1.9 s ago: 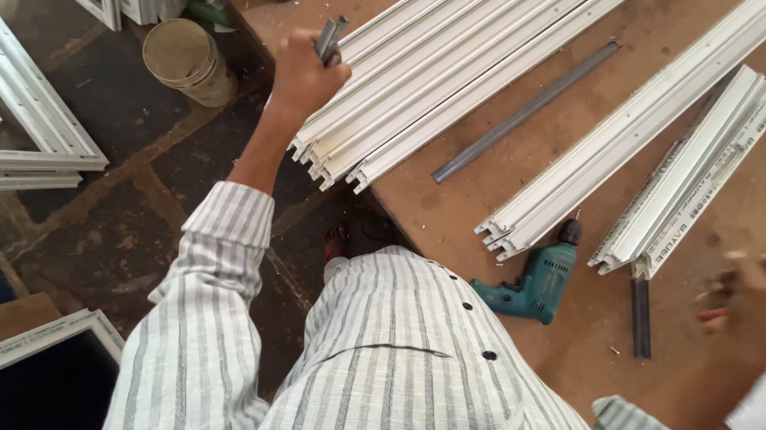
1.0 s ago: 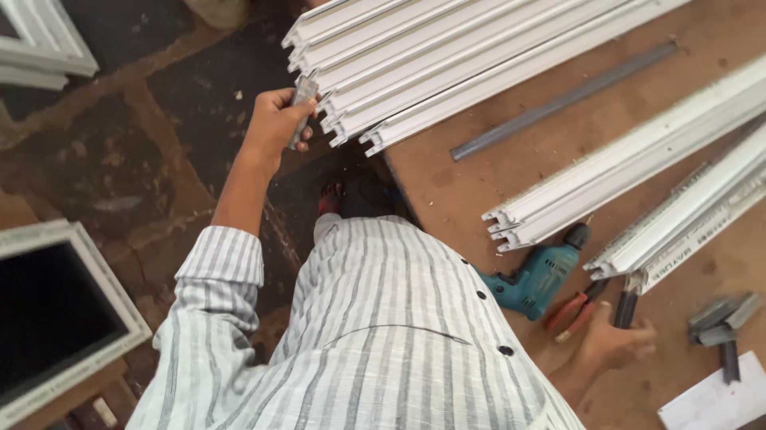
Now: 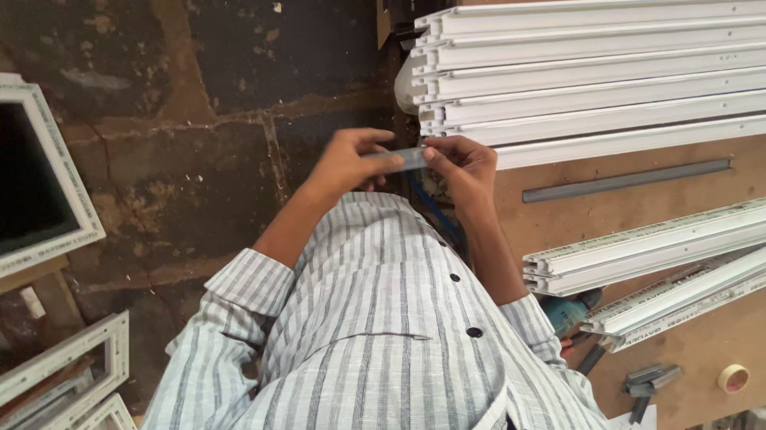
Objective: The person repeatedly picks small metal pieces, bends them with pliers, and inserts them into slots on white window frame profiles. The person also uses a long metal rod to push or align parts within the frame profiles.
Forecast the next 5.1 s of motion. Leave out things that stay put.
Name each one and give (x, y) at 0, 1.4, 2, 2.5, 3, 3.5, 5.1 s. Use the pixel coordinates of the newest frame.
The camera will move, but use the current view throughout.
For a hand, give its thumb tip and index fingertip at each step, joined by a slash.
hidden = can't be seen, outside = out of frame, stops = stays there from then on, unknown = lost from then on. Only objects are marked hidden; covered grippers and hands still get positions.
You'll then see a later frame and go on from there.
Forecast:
short grey metal channel piece: (399, 160) (407, 92) (407, 93) (424, 90) (394, 88) (400, 83) hidden
left hand: (397, 162)/(395, 144) (388, 92)/(383, 86) (397, 94)/(380, 75) (418, 96)/(416, 90) (393, 93)/(396, 82) (399, 88)/(402, 80) unknown
right hand: (427, 152)/(428, 142) (509, 153)/(516, 143) (519, 152)/(524, 141) (519, 166)/(525, 153) (501, 193)/(512, 181) (493, 214)/(505, 203) (635, 418)/(653, 429)

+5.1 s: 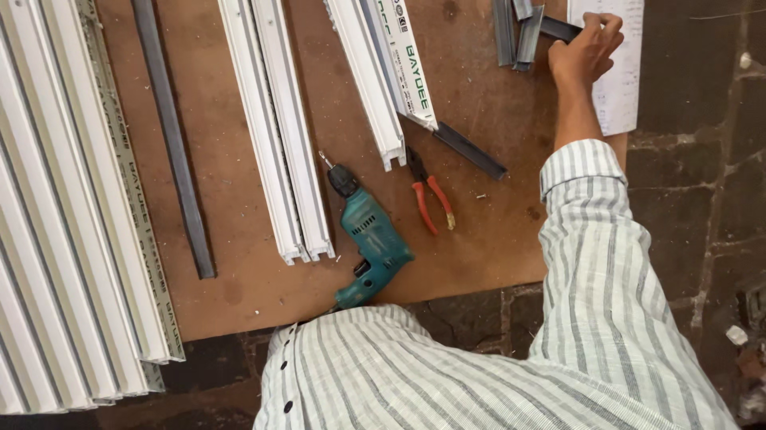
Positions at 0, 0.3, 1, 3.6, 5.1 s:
red-handled pliers: (427, 191) (427, 191) (427, 191) (422, 221) outside
short dark grey metal channel piece: (563, 31) (550, 35) (264, 314) hidden outside
right hand: (559, 37)/(584, 8) (538, 39)/(566, 27) (271, 304)/(259, 296) (411, 224)/(406, 218) outside

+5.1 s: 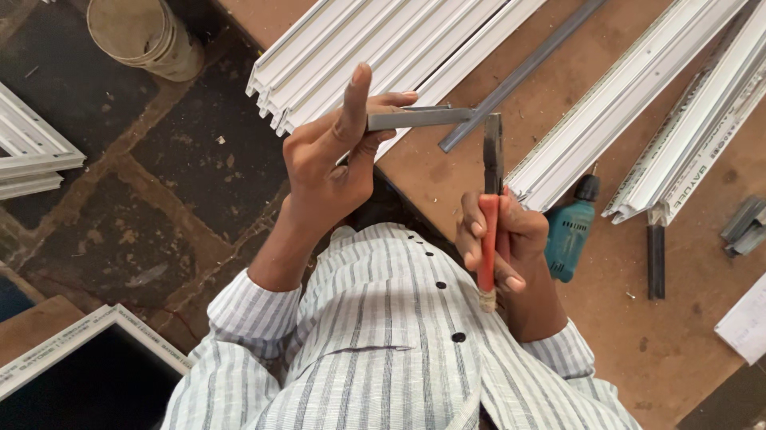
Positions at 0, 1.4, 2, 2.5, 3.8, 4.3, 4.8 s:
red-handled pliers: (492, 205) (518, 246) (504, 240) (531, 255) (529, 255) (526, 252) (524, 262)
short dark grey metal channel piece: (416, 117) (500, 172) (467, 157) (477, 168) (492, 200) (487, 199) (484, 216)
left hand: (389, 117)/(368, 64) (443, 154)/(499, 190) (459, 171)/(400, 46) (484, 192)/(492, 154) (502, 230)/(505, 193) (495, 224)/(499, 189) (478, 231)/(479, 209)
right hand: (508, 201)/(486, 233) (535, 241)/(521, 286) (497, 259)/(486, 275) (518, 266)/(511, 277) (520, 270)/(510, 271) (513, 272)/(508, 272) (509, 277)/(508, 279)

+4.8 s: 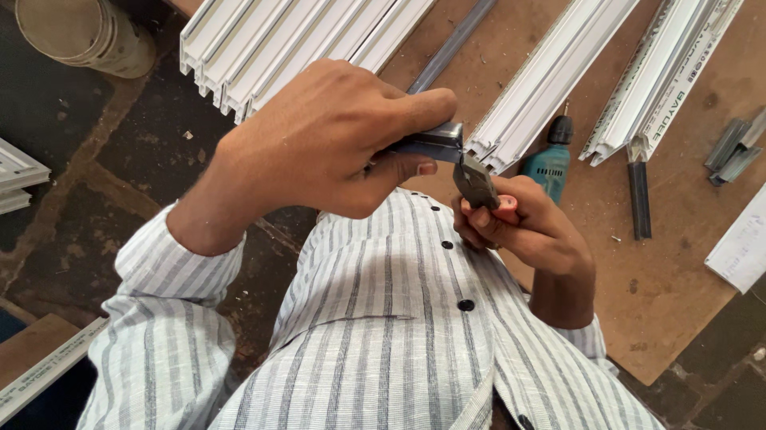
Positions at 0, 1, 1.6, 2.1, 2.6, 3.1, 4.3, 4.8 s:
red-handled pliers: (485, 198) (470, 180) (496, 98) (615, 6) (460, 52) (427, 41) stops
short dark grey metal channel piece: (423, 143) (414, 138) (398, 74) outside (246, 85) (209, 120) (181, 79) (129, 60)
left hand: (420, 162)/(416, 134) (402, 123)/(383, 122) (380, 75)/(384, 71) (343, 25)/(317, 34) (264, 75)/(259, 73) (218, 116)/(207, 100) (146, 101)/(142, 95) (140, 81)/(134, 79)
right hand: (469, 217)/(470, 220) (442, 196)/(478, 188) (522, 98)/(522, 109) (563, 52)/(584, 48) (454, 62)/(456, 54) (454, 44)/(494, 8) (211, 44)/(208, 34) outside

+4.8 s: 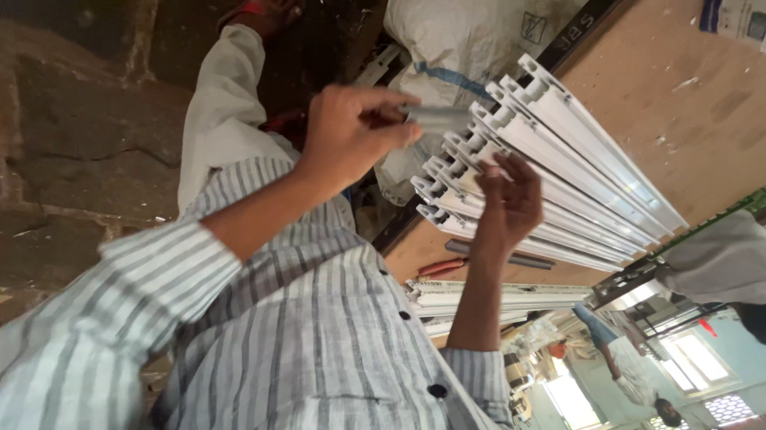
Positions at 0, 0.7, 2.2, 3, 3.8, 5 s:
short dark grey metal channel piece: (436, 118) (469, 115) (498, 104) (490, 109) hidden hidden
left hand: (413, 136)/(414, 105) (452, 121)/(452, 93) (473, 138)/(506, 67) (490, 115)/(486, 64) (463, 111)/(454, 72) (256, 110)/(249, 87)
right hand: (491, 170)/(511, 155) (504, 198)/(534, 186) (496, 165)/(532, 144) (495, 167)/(526, 142) (479, 183)/(523, 167) (382, 320)/(383, 330)

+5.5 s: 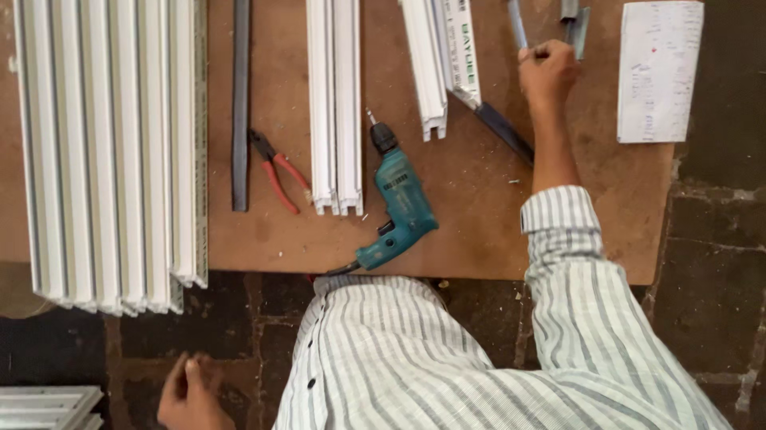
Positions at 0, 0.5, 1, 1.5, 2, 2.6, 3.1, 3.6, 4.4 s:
short grey metal channel piece: (518, 26) (276, 216) (215, 263) (168, 296) (91, 318) (75, 306) (79, 300) (78, 293) (64, 267)
left hand: (190, 364)/(188, 358) (219, 258)/(173, 225) (179, 283)/(173, 261) (160, 323)/(155, 313) (91, 341)/(88, 339) (71, 326)/(69, 328) (79, 320)/(75, 322) (75, 301)/(77, 306) (58, 276)/(65, 273)
right hand: (519, 47)/(526, 59) (297, 205)/(305, 208) (228, 240)/(240, 235) (272, 172)/(268, 153) (294, 174)/(293, 154) (303, 165)/(302, 146) (299, 167)/(298, 147) (300, 167)/(301, 146) (289, 179)/(291, 157)

